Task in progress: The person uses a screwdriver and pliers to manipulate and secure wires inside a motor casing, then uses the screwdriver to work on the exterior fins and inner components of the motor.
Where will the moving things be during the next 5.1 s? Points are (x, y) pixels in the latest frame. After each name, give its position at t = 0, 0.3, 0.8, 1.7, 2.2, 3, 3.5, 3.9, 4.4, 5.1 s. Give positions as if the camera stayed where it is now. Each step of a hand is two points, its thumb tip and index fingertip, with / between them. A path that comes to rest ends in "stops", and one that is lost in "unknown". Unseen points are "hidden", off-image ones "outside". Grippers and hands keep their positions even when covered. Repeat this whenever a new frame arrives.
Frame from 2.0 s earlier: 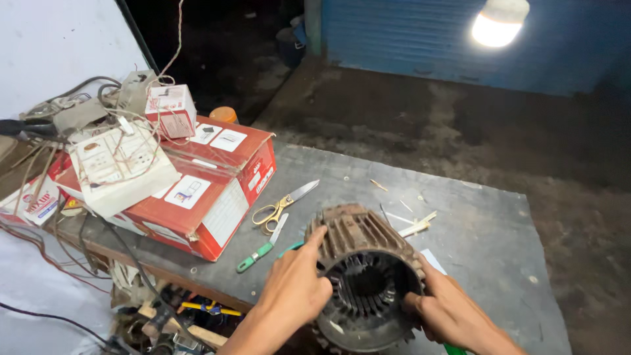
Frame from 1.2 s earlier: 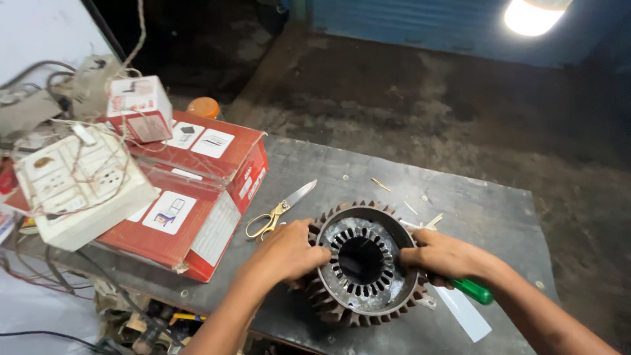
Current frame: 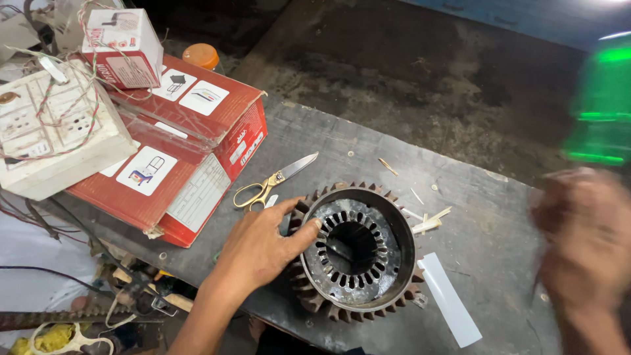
finned metal motor casing: (357, 251) (358, 246) (357, 251) (356, 255) (357, 283) (358, 255) stops
green-handled long screwdriver: (584, 177) (472, 286) (454, 335) stops
long steel hacksaw blade: hidden hidden hidden hidden hidden (524, 247) (513, 238) (484, 237) (480, 242) (494, 244)
left hand: (317, 228)/(299, 197) (316, 221)/(294, 198) (312, 223)/(285, 192) (303, 226)/(317, 186) (304, 248)/(317, 209) (318, 215)/(321, 184) (322, 211)/(324, 184) stops
right hand: (571, 178)/(550, 189) (420, 249)/(412, 216) (402, 280)/(398, 264) (401, 279)/(394, 268) (426, 247)/(424, 245) (546, 267)/(490, 230) (559, 254)/(498, 229) (549, 239)/(464, 216) (544, 237)/(466, 223) (528, 248)/(471, 233)

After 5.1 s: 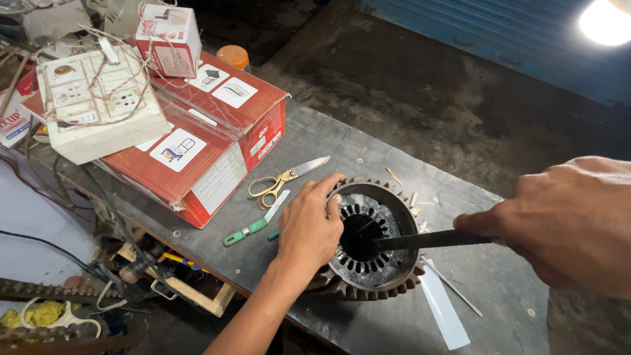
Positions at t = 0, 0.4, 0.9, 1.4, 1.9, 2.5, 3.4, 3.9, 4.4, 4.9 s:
long steel hacksaw blade: (488, 237) (458, 216) (429, 224) (446, 207) (433, 218) (417, 231) (439, 235) (415, 231) (395, 227) (442, 201)
right hand: (517, 239)/(468, 228) (440, 249)/(444, 242) (422, 256)/(424, 254) (421, 237)/(421, 237) (423, 248)/(415, 249) (429, 250)/(413, 248) (464, 225)/(437, 228) (439, 250)/(439, 255) (407, 240)/(402, 238) (482, 201)/(458, 199)

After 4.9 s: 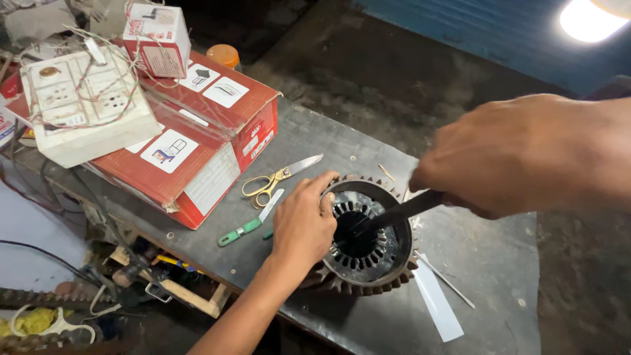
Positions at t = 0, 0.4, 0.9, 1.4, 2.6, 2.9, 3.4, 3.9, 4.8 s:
long steel hacksaw blade: (434, 199) (471, 219) (478, 223) (475, 238) (528, 219) (527, 224) stops
right hand: (472, 198)/(449, 197) (500, 230)/(490, 221) (496, 233)/(475, 219) (514, 240)/(467, 222) (433, 237)/(421, 235) (429, 239)/(410, 231) (430, 240)/(414, 234) stops

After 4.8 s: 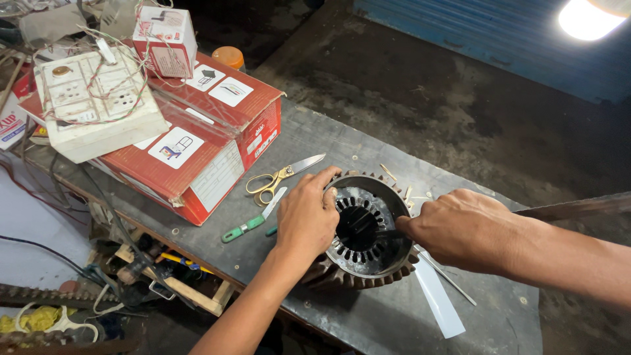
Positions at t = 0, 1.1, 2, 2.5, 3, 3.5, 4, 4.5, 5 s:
long steel hacksaw blade: (523, 215) (523, 221) (518, 226) (519, 229) (492, 277) (513, 218) (468, 190) (489, 166) (478, 176)
right hand: (426, 231)/(414, 226) (425, 233)/(418, 227) (416, 236)/(405, 226) (416, 237)/(406, 223) (398, 258)/(404, 247) (421, 239)/(419, 239) (390, 241)/(393, 241) (408, 231)/(398, 225) (408, 237)/(404, 231)

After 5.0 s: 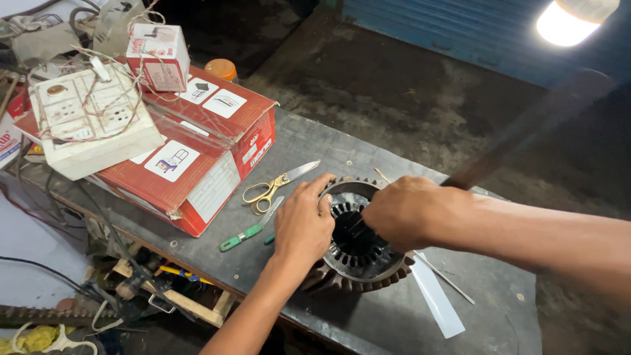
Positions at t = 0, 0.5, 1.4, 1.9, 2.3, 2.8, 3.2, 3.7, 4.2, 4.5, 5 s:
long steel hacksaw blade: (468, 177) (426, 205) (472, 183) (453, 180) (438, 185) (459, 181) (409, 216) (461, 196) (421, 213) (458, 145) (476, 148)
left hand: (328, 198)/(329, 176) (327, 197)/(326, 175) (327, 187)/(332, 177) (328, 188)/(332, 178) (327, 187)/(332, 177) (328, 188)/(332, 178) (327, 187)/(332, 177) (327, 187)/(332, 178) (329, 188)/(334, 178) (331, 195)/(339, 178) (369, 222)/(369, 213)
right hand: (404, 240)/(399, 233) (368, 242)/(369, 241) (392, 242)/(389, 232) (379, 238)/(388, 241) (374, 250)/(379, 250) (407, 244)/(407, 237) (365, 260)/(373, 257) (399, 245)/(392, 231) (370, 255)/(379, 253) (395, 208)/(401, 209) (411, 212)/(405, 181)

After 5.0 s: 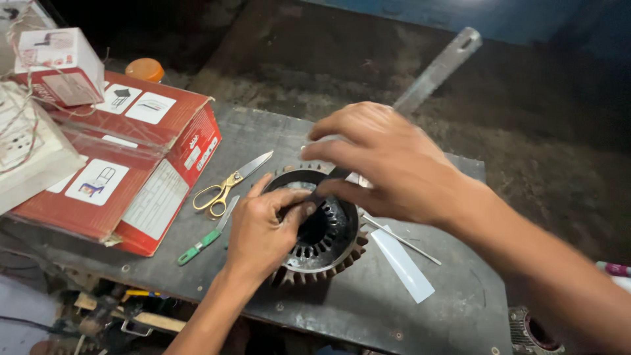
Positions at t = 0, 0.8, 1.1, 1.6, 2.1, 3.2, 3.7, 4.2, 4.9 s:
green-handled long screwdriver: (378, 226) (370, 218) (392, 145) (409, 70) (366, 74) (288, 75) (284, 85) (354, 144) (310, 127)
long steel hacksaw blade: (396, 111) (309, 81) (255, 97) (255, 187) (249, 198) hidden hidden hidden hidden
left hand: (311, 205)/(310, 196) (295, 195)/(294, 181) (236, 175)/(239, 162) (242, 212)/(243, 212) (244, 172)/(247, 159) (303, 173)/(302, 161) (302, 173)/(301, 163) (305, 190)/(302, 169) (311, 186)/(308, 172)
right hand: (335, 190)/(322, 159) (373, 214)/(378, 206) (395, 150)/(390, 152) (425, 75)/(385, 98) (370, 84)/(337, 99) (291, 88)/(275, 111) (282, 106)/(280, 129) (326, 153)/(338, 182) (355, 61)/(320, 116)

